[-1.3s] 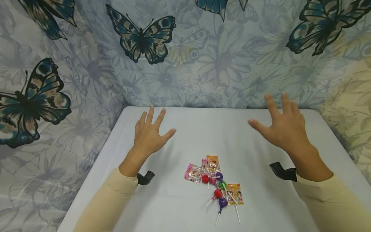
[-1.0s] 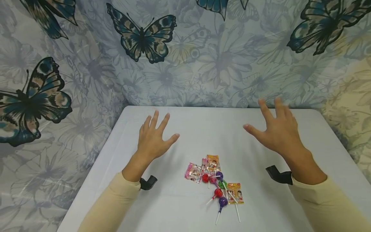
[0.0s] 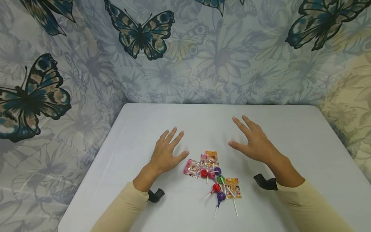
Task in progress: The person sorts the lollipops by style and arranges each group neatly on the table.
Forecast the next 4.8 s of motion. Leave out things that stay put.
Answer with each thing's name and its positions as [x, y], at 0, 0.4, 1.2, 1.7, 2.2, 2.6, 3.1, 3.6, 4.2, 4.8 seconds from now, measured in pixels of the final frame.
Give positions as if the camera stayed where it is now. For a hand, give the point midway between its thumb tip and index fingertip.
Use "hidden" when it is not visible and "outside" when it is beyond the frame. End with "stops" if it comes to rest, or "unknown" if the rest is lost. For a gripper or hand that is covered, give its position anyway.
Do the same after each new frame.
pink flat-wrapped lollipop: [192, 168] [192, 168] [192, 168] [193, 167] [192, 167] [191, 165] [191, 163] [191, 161] [191, 158] [191, 152]
left hand: [190, 143] [193, 150] [196, 160] [198, 165] [196, 166] [194, 165] [192, 162] [190, 159] [191, 154] [189, 148]
right hand: [237, 131] [229, 139] [219, 156] [219, 158] stops

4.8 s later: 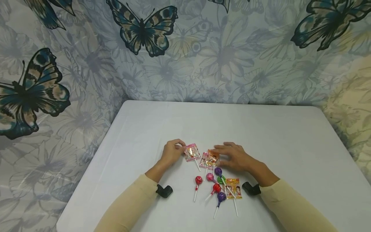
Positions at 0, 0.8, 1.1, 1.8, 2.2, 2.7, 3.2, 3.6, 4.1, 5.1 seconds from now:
pink flat-wrapped lollipop: [192, 152] [188, 139] [190, 131] [193, 124] [191, 124] [191, 125] stops
left hand: [190, 147] [188, 134] [189, 126] [194, 117] [193, 117] [193, 119] [195, 123] stops

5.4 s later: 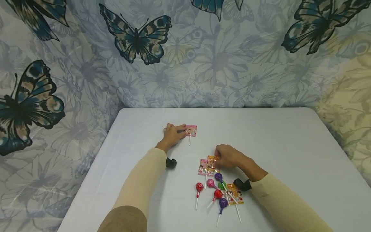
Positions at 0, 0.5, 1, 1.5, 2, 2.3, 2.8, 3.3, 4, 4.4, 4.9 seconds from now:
orange flat-wrapped lollipop: [213, 164] [214, 163] [214, 163] [213, 160] [215, 156] [216, 152] [217, 142] [216, 136] [212, 132] stops
right hand: [220, 162] [219, 161] [222, 158] [222, 155] [223, 152] [224, 148] [224, 138] [223, 131] [218, 127] stops

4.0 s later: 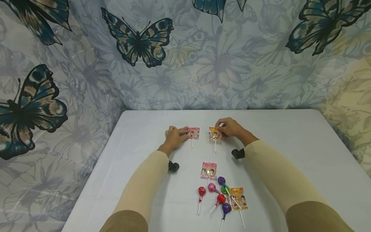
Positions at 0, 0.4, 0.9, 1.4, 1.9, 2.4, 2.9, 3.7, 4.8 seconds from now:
right hand: [221, 129] [220, 129] [220, 129] [219, 129] [221, 127] [227, 128] [229, 136] [221, 152] [219, 164]

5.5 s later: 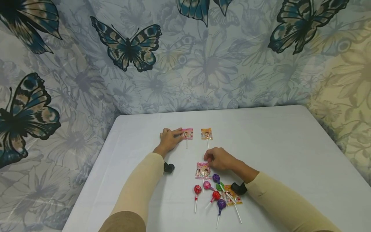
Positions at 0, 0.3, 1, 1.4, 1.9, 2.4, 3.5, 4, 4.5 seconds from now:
pink flat-wrapped lollipop: [203, 171] [203, 171] [203, 163] [204, 162] [206, 161] [207, 159] [219, 136] [223, 131] [224, 129]
right hand: [213, 164] [213, 163] [211, 156] [211, 158] [212, 157] [214, 154] [226, 132] [230, 126] [232, 124]

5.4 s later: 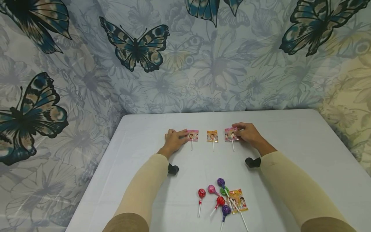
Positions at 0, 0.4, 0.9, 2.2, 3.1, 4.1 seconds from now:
right hand: [240, 129] [241, 130] [240, 130] [247, 133] [247, 151] [243, 178]

